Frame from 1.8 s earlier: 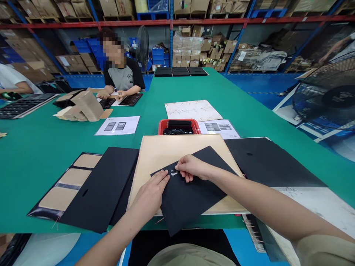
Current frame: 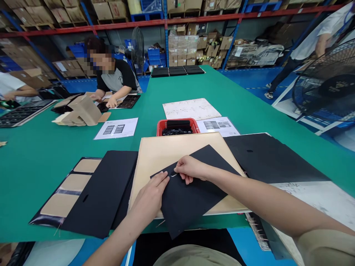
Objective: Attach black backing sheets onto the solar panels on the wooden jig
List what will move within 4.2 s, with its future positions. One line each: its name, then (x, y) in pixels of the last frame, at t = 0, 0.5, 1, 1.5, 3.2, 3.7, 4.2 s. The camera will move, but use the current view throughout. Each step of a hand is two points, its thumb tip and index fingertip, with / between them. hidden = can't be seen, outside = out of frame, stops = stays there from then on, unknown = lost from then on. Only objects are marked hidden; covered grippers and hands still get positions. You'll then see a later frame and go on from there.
black-backed solar panel: (190, 191) (189, 191) (190, 191) (191, 191) (191, 166) (193, 165) (211, 174)
small black plug: (174, 174) (174, 174) (174, 173) (167, 160) stops
left hand: (158, 187)/(169, 177) (158, 187)/(170, 178) (158, 187)/(172, 175) (156, 187)/(172, 173) (167, 206)/(163, 162) (171, 189)/(165, 161) (189, 193)/(185, 164)
right hand: (175, 170)/(180, 175) (176, 171)/(180, 175) (175, 171)/(179, 175) (185, 162)/(184, 167) unknown

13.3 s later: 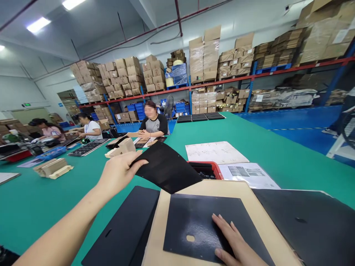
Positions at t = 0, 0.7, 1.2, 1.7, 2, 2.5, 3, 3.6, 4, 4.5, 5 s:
black backing sheet with oval hole: (211, 229) (214, 251) hidden hidden hidden hidden hidden hidden hidden hidden hidden
three-cell solar panel: (165, 168) (208, 201) (212, 221) (213, 221) (213, 221) (214, 221) (213, 221) (212, 225) stops
left hand: (146, 160)/(146, 161) (178, 196)/(176, 192) (186, 218)/(183, 212) (187, 218)/(184, 213) (187, 218)/(183, 214) (188, 218)/(182, 216) (188, 218)/(182, 218) (173, 221)/(172, 215) (172, 225)/(173, 215) (173, 226)/(172, 214) (167, 201)/(169, 196)
right hand: (220, 244)/(215, 217) (250, 222)/(246, 223) (252, 231)/(248, 234) (250, 233)/(261, 247) (251, 234)/(260, 244) (258, 230)/(275, 248) (262, 236)/(269, 243) (259, 237)/(270, 249) (258, 238)/(270, 250) (260, 241)/(271, 251) (243, 225)/(256, 234)

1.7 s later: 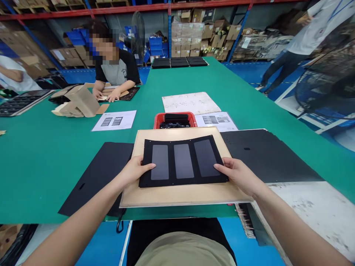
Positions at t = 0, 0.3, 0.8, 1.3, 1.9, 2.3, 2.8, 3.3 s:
left hand: (159, 164)/(157, 160) (159, 163)/(156, 161) (160, 163)/(156, 162) (160, 163)/(155, 163) (146, 168)/(145, 163) (145, 171)/(147, 163) (147, 171)/(145, 162) (140, 152)/(142, 147)
right hand: (213, 164)/(218, 171) (213, 164)/(217, 169) (218, 161)/(227, 170) (219, 164)/(223, 167) (217, 164)/(221, 170) (216, 165)/(221, 170) (217, 166)/(222, 170) (208, 159)/(215, 163)

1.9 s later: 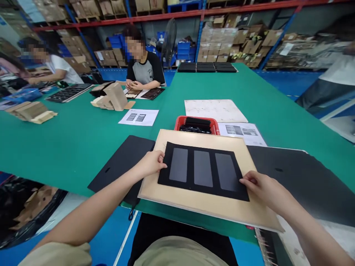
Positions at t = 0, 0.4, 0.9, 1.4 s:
left hand: (167, 165)/(166, 161) (165, 168)/(167, 161) (167, 169)/(166, 160) (161, 150)/(164, 145)
right hand: (241, 178)/(246, 185) (240, 179)/(245, 186) (241, 180)/(246, 186) (233, 171)/(240, 176)

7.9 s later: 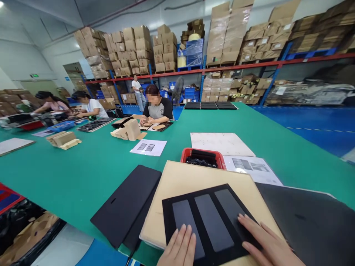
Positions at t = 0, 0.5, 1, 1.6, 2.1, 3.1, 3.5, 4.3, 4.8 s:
black backing sheet with oval hole: hidden hidden (220, 213) (219, 216) (199, 199) stops
left hand: (193, 259)/(197, 232) (171, 249)/(188, 224) (180, 180)/(177, 162) (189, 212)/(185, 186) (151, 177)/(144, 168) (151, 176)/(145, 167) (151, 176)/(145, 167) (151, 175)/(145, 167) (156, 168)/(157, 165)

